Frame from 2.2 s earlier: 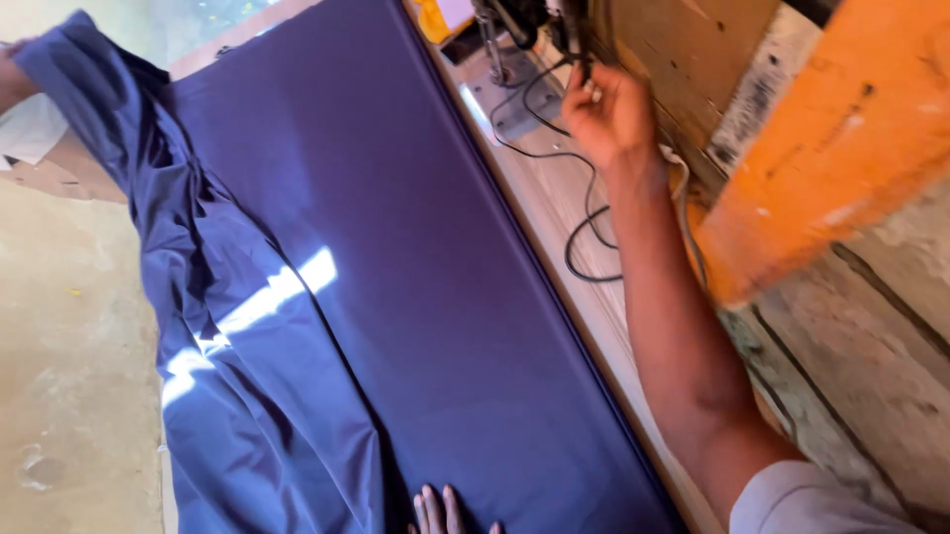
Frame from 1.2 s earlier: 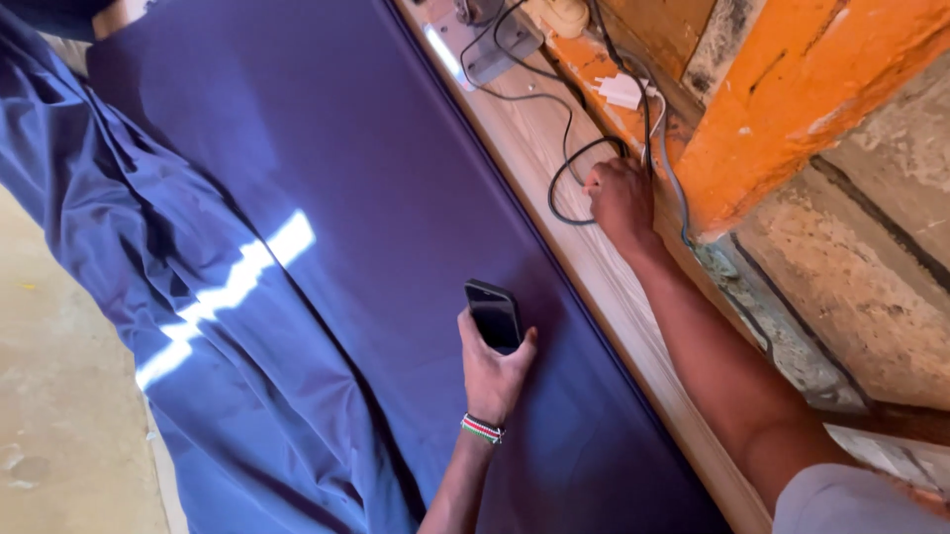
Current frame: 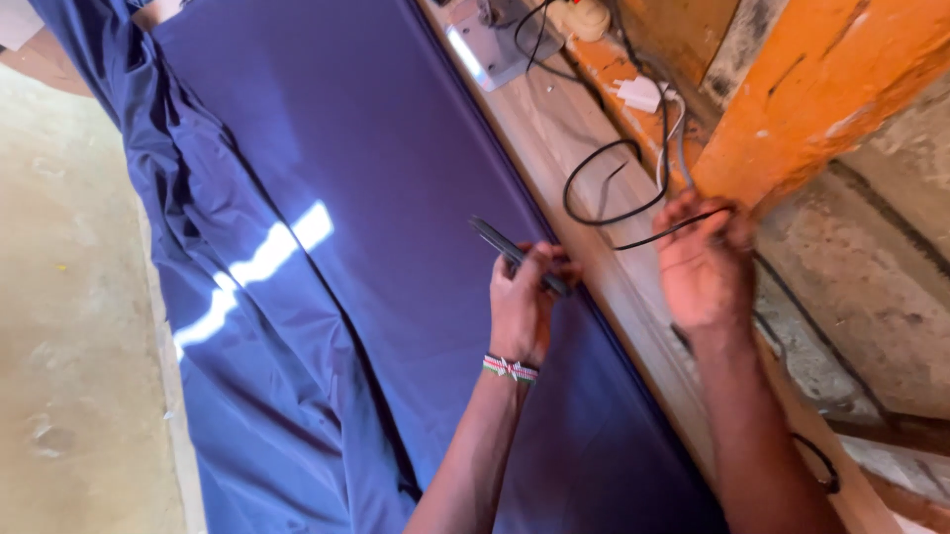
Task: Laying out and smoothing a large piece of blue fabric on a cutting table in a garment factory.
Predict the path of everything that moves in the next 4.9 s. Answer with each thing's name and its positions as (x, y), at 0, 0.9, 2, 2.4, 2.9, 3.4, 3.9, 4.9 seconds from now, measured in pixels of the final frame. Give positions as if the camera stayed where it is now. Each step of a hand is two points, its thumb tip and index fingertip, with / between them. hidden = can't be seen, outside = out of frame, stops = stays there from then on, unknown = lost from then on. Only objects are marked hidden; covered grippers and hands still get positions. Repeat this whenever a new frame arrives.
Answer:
black smartphone: (520, 255) (500, 224) (542, 136) stops
black charging cable: (597, 220) (605, 174) stops
large blue fabric sheet: (245, 304) (245, 304) (245, 304) outside outside outside outside outside
left hand: (546, 247)/(532, 243) (546, 199)/(533, 219) outside outside outside outside outside outside
right hand: (719, 215)/(704, 206) (569, 253)/(562, 250) (466, 411)/(464, 383) outside outside outside outside outside

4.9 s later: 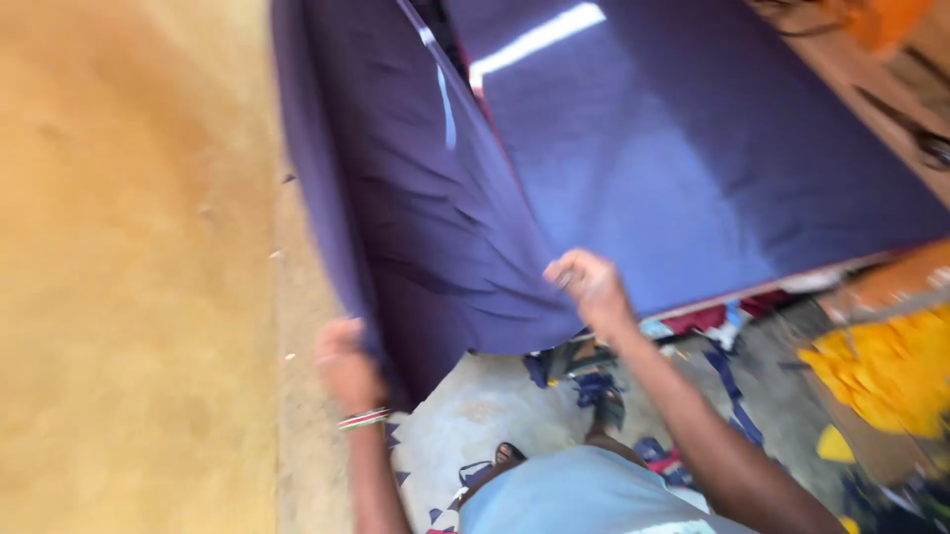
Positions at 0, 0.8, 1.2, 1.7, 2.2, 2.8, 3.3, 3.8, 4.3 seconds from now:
large blue fabric sheet: (408, 193) (409, 177) (427, 192) (411, 180) (417, 178) (426, 149) (420, 149) (415, 163) (417, 194)
left hand: (352, 353)/(352, 329) (290, 283)/(295, 278) (256, 334)/(261, 331) (439, 292)/(441, 289) (446, 296)/(452, 294) (466, 312)/(468, 325) (465, 322)/(476, 318) (465, 318)/(475, 312) (456, 334)/(465, 322)
right hand: (550, 269)/(550, 271) (594, 234)/(595, 237) (625, 226)/(629, 230) (458, 325)/(459, 320) (473, 331)/(473, 331) (480, 336)/(495, 342) (479, 331)/(488, 340) (482, 328)/(485, 331) (476, 345)/(474, 352)

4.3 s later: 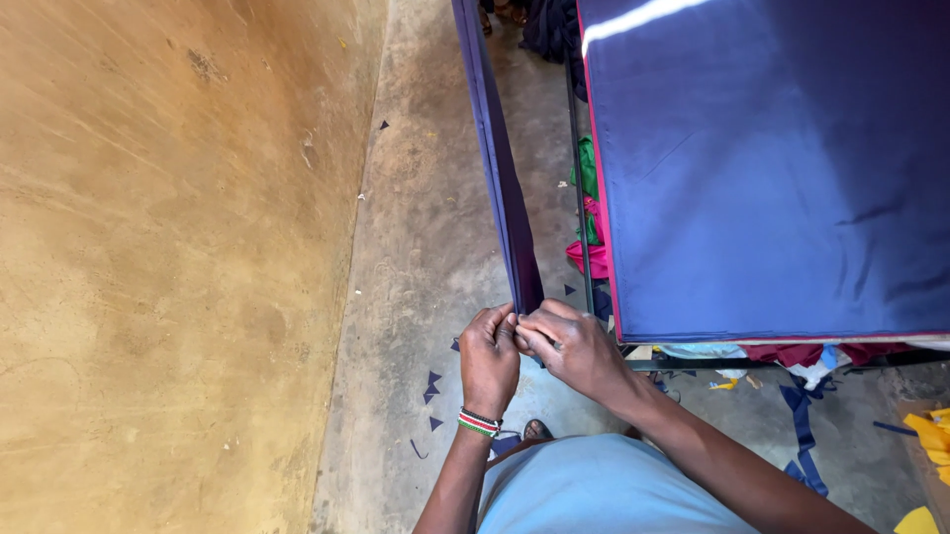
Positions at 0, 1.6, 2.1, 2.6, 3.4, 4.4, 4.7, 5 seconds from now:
large blue fabric sheet: (500, 163) (351, 185) (249, 166) (390, 151) (700, 117) (716, 159) (714, 165) (706, 180)
left hand: (508, 314)/(519, 304) (165, 204)/(158, 231) unknown
right hand: (525, 330)/(521, 337) (518, 306)/(492, 316) (533, 357)/(522, 353) (688, 282)/(700, 283) outside outside outside outside

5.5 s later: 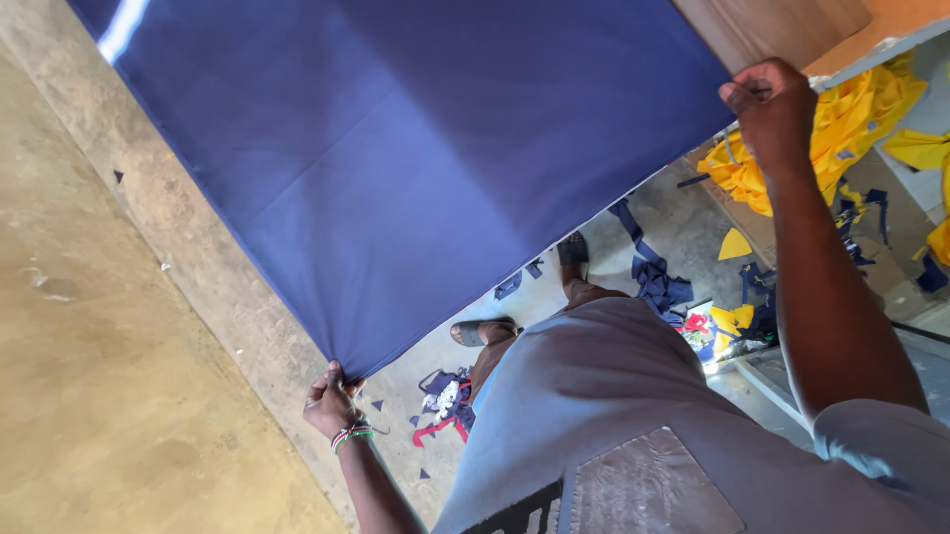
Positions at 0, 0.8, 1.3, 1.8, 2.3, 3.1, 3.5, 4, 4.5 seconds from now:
large blue fabric sheet: (401, 119) (412, 123) outside stops
left hand: (332, 362)/(332, 376) (377, 275)/(332, 269) (544, 220)/(508, 174) (542, 222)/(506, 177) (544, 221)/(508, 176) (555, 216)/(517, 168) unknown
right hand: (723, 91)/(734, 84) (724, 90)/(734, 84) (650, 71)/(658, 29) (645, 87)/(645, 47) (610, 3)/outside outside outside outside (640, 85)/(638, 43)

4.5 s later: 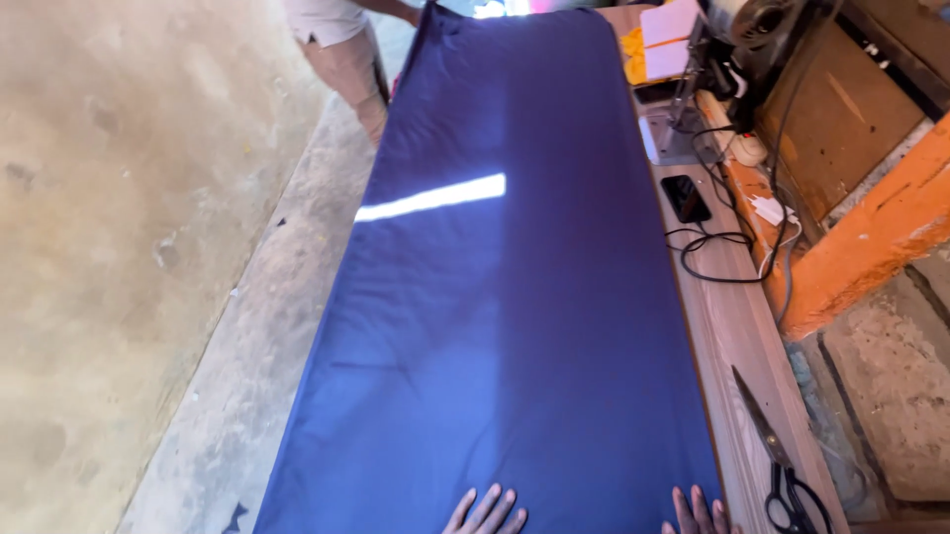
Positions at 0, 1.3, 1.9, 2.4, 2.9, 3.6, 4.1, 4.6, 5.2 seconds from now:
left hand: (513, 530)/(525, 507) (275, 503)/(289, 521) (280, 489)/(281, 519) (275, 493)/(287, 493) (273, 493)/(283, 495) (274, 495)/(282, 495) (268, 497)/(284, 500) (269, 495)/(282, 494) (276, 492)/(283, 495)
right hand: (664, 519)/(677, 487) outside/(694, 515) outside/(693, 518) outside/(690, 523) outside/(692, 519) outside/(690, 529) outside outside outside

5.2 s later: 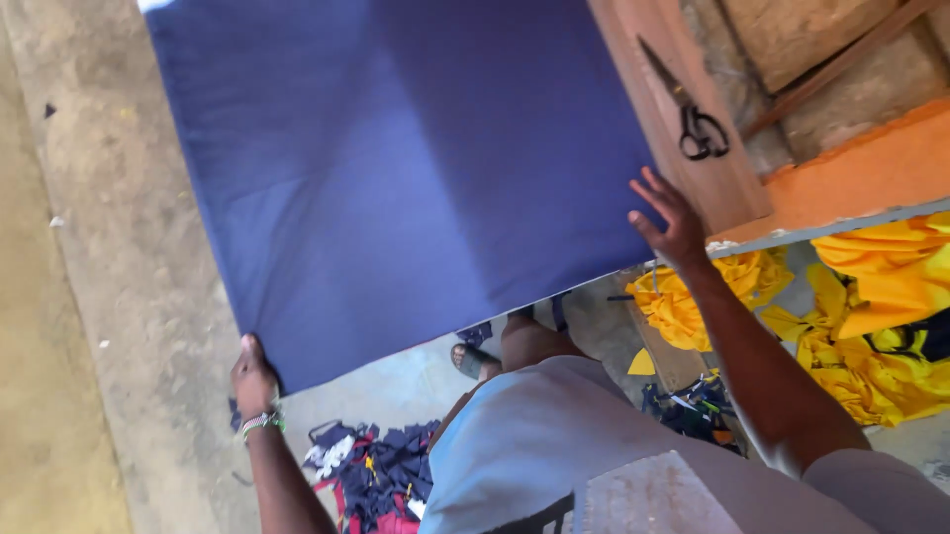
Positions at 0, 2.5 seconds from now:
right hand: (631, 214)/(632, 182) outside

